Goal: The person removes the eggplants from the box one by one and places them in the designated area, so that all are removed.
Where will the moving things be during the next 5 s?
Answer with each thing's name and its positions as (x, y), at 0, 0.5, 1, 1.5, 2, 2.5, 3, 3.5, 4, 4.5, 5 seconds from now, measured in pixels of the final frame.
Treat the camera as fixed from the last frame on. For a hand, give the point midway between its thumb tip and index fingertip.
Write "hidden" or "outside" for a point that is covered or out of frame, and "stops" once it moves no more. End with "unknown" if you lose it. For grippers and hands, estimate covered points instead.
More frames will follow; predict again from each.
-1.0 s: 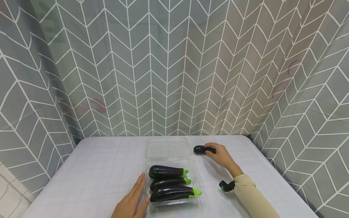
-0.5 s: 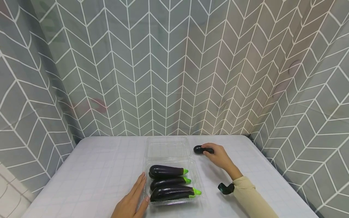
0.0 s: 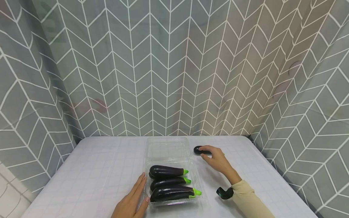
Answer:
right hand: (199, 153) (197, 155) (195, 156) (193, 158) (192, 159) (190, 161) (189, 162) (184, 167) (179, 174) (177, 177) (176, 177)

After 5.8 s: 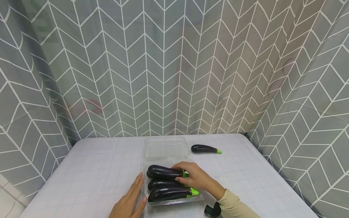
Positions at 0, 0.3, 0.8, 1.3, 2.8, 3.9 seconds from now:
dark purple eggplant with green stem: (166, 173) (166, 172) (167, 171) (169, 170) (171, 169) (172, 167)
right hand: (172, 176) (172, 174) (173, 171) (174, 171) (176, 169) (177, 168)

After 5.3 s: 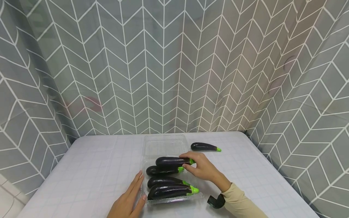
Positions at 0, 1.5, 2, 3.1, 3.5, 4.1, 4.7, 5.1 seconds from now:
dark purple eggplant with green stem: (175, 162) (186, 149) (192, 146) (205, 144) (207, 146) (207, 149) (206, 154) (206, 153)
right hand: (180, 163) (192, 151) (197, 148) (210, 146) (213, 147) (214, 150) (212, 153) (212, 154)

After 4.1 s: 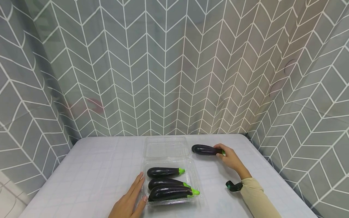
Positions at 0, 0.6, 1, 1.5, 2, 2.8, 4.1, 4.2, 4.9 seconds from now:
right hand: (215, 152) (213, 155) (213, 156) (214, 155) (210, 146) (194, 155) (180, 175) (179, 177) (176, 183)

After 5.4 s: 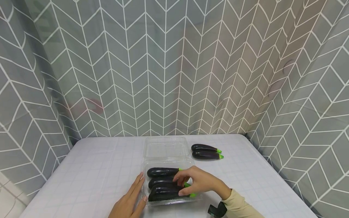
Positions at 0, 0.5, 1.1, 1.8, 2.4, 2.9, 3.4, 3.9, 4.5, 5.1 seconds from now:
dark purple eggplant with green stem: (173, 191) (173, 190) (172, 186) (173, 182) (176, 177) (179, 172) (184, 167) (188, 164) (191, 162) (193, 160)
right hand: (175, 190) (174, 191) (175, 187) (177, 182) (179, 178) (183, 173) (187, 168) (191, 165) (194, 163) (195, 162)

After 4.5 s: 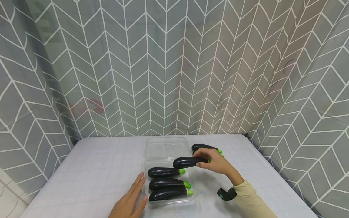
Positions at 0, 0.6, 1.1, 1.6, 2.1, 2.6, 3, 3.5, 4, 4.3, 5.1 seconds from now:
dark purple eggplant with green stem: (191, 162) (193, 160) (195, 160) (197, 158) (200, 156) (204, 155) (207, 155) (209, 156) (210, 159) stops
right hand: (194, 163) (195, 162) (197, 161) (199, 159) (203, 157) (207, 156) (210, 157) (212, 157) (212, 160) stops

